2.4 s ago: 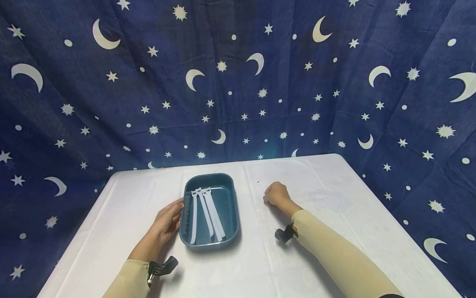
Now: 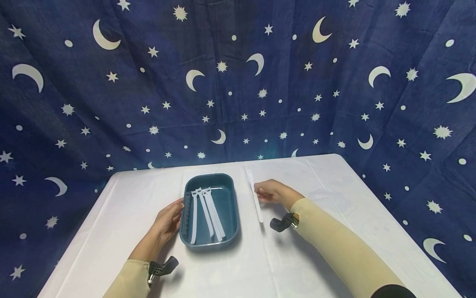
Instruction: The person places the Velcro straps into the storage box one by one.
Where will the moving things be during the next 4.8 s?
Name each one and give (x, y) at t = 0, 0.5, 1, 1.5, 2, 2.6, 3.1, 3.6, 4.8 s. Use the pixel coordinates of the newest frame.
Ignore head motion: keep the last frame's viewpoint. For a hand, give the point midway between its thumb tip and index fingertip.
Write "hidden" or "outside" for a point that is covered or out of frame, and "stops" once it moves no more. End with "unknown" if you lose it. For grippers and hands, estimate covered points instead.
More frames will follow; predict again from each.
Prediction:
white Velcro strap: (256, 197) (249, 195) (239, 198) (231, 200) (227, 200) (224, 202) (216, 204) (214, 208) (215, 211)
right hand: (257, 192) (251, 191) (241, 192) (232, 191) (228, 191) (223, 192) (218, 203) (218, 201) (219, 204)

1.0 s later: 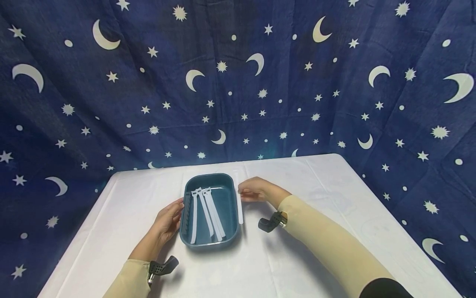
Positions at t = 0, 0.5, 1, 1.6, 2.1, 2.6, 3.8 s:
white Velcro strap: (239, 198) (231, 200) (227, 200) (224, 202) (216, 204) (214, 207) (215, 210)
right hand: (241, 192) (232, 191) (228, 191) (223, 192) (218, 202) (218, 200) (219, 204)

